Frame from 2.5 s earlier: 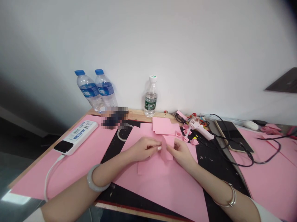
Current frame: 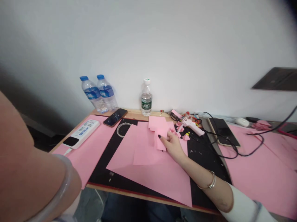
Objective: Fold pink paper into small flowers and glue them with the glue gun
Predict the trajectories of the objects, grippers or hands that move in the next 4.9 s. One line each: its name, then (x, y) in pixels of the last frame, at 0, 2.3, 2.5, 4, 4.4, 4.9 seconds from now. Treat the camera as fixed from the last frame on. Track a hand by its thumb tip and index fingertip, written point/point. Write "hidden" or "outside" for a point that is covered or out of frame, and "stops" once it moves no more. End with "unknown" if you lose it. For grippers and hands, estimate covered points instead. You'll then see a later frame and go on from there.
small pink paper square: (161, 139) hidden (154, 147) (150, 141) (152, 141) (152, 146)

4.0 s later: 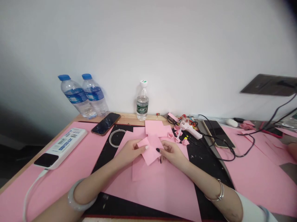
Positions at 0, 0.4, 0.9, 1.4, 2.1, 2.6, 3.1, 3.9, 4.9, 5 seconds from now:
small pink paper square: (150, 150) (152, 150) (152, 156) (152, 163) (156, 159) (156, 153) (150, 146) hidden (111, 134) (122, 135)
large pink paper sheet: (155, 179) (155, 179) (155, 179) (155, 179) (155, 179) (155, 179) (155, 179) (154, 172) (135, 168) (135, 168)
left hand: (150, 146)/(151, 147) (147, 146)/(150, 146) (150, 153)/(150, 149) (152, 157)/(151, 161) (153, 169)/(158, 149) (153, 159)/(156, 149) (146, 140)/(146, 150) unknown
right hand: (157, 148)/(157, 150) (160, 146)/(157, 144) (156, 153)/(158, 148) (154, 153)/(158, 157) (159, 144)/(164, 154) (156, 158)/(161, 147) (155, 153)/(154, 147) (183, 151)/(185, 143) (176, 139)/(174, 135) (166, 140)/(164, 136)

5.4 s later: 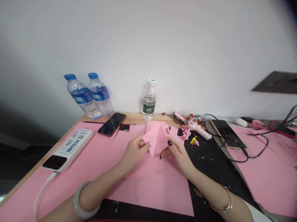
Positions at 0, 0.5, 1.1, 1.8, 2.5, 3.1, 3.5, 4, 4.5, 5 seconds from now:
small pink paper square: (156, 140) (155, 151) (156, 140) (152, 137) (152, 148) (153, 146) (154, 144) (154, 141) (155, 146) (156, 149)
left hand: (152, 143)/(153, 141) (152, 148)/(154, 147) (143, 139)/(145, 138) (146, 141)/(146, 140) (146, 144)/(145, 148) (146, 145)/(150, 143) (147, 142)/(148, 145) (150, 144)/(148, 146) (151, 148)/(149, 152) (154, 150)/(149, 153)
right hand: (165, 141)/(161, 142) (160, 148)/(157, 148) (166, 146)/(162, 140) (162, 146)/(163, 144) (162, 149)/(162, 144) (161, 152)/(158, 139) (163, 148)/(162, 150) (162, 146)/(163, 150) (160, 149)/(162, 155) (159, 149)/(161, 152)

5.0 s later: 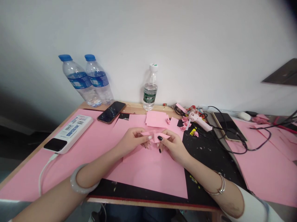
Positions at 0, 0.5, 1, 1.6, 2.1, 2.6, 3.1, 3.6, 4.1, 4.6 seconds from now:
small pink paper square: (155, 136) (156, 135) (156, 130) (156, 132) (155, 134) (155, 134) (155, 133) (154, 132) (151, 130) (150, 129)
left hand: (153, 137)/(149, 140) (156, 137)/(154, 141) (154, 132)/(152, 139) (155, 134)/(153, 143) (152, 136)/(149, 148) (153, 136)/(149, 148) (152, 136)/(150, 146) (155, 132)/(156, 132) (151, 130)/(145, 131) (150, 129)/(148, 128)
right hand: (159, 137)/(161, 140) (158, 133)/(157, 143) (159, 131)/(159, 140) (160, 133)/(161, 144) (157, 135)/(160, 147) (157, 138)/(158, 145) (156, 138)/(156, 144) (155, 139)/(155, 147) (152, 139)/(157, 140) (157, 132)/(157, 140)

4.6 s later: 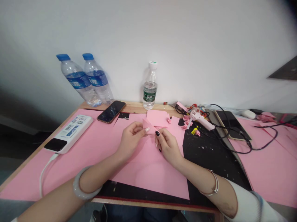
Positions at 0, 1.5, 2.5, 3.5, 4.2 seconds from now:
small pink paper square: (150, 128) (150, 128) (154, 135) (152, 138) (150, 137)
left hand: (149, 128)/(148, 128) (149, 128)/(145, 129) (152, 135)/(150, 130) (152, 135)/(157, 139) (150, 132)/(152, 139)

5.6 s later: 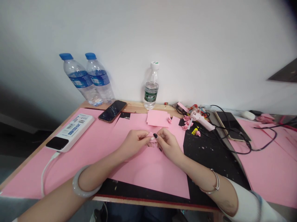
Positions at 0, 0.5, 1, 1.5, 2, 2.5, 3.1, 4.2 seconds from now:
left hand: (154, 138)/(153, 144) (155, 144)/(150, 148) (156, 142)/(151, 146) (153, 132)/(151, 139) (155, 133)/(152, 138) (157, 137)/(156, 141) (159, 138)/(156, 140) (158, 142)/(156, 142)
right hand: (155, 134)/(158, 139) (153, 138)/(158, 144) (155, 137)/(159, 145) (158, 133)/(157, 140) (153, 142)/(153, 136) (153, 139)/(159, 142) (156, 133)/(162, 139) (155, 133)/(160, 140)

